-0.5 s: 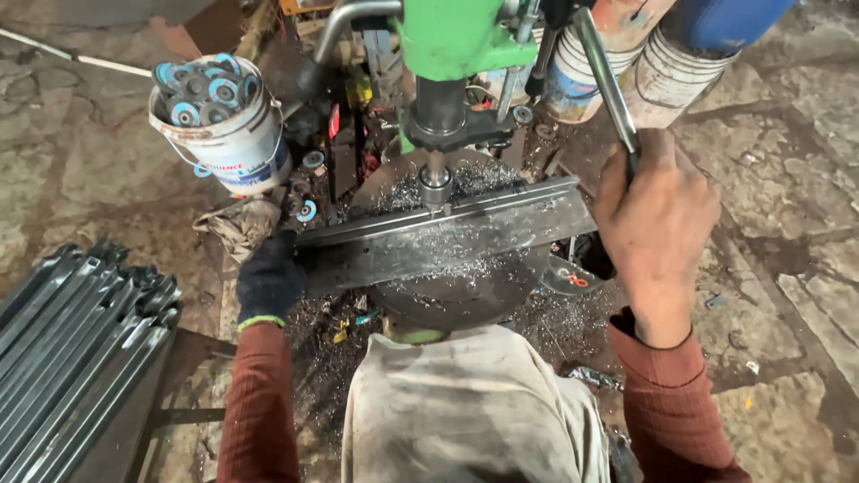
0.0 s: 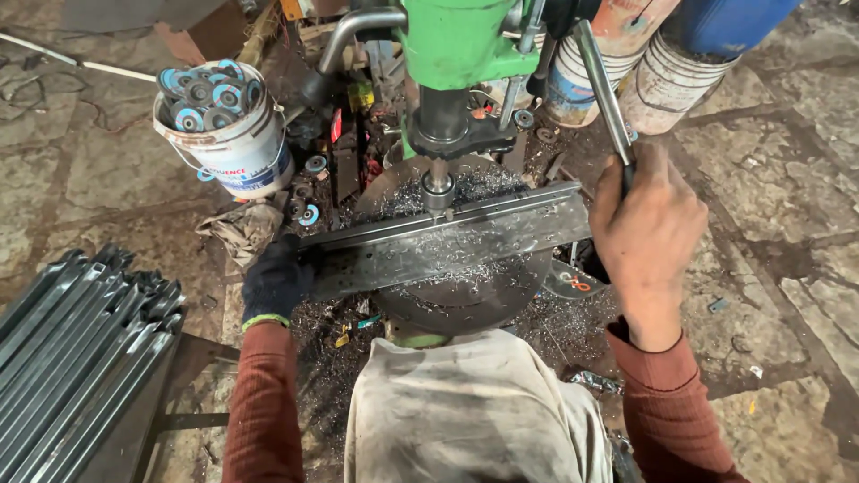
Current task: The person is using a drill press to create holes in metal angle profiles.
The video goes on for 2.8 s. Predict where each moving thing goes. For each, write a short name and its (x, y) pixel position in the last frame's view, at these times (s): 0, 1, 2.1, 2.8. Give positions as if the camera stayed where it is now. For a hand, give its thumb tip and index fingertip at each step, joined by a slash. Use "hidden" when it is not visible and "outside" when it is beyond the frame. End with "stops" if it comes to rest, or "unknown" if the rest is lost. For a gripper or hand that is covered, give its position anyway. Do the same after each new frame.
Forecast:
steel drill press feed lever with black grip: (607, 98) (567, 102) (565, 90) (557, 80)
right hand: (615, 161)/(633, 160) (555, 158)/(548, 168) (547, 126)/(543, 127) (538, 105)/(543, 105)

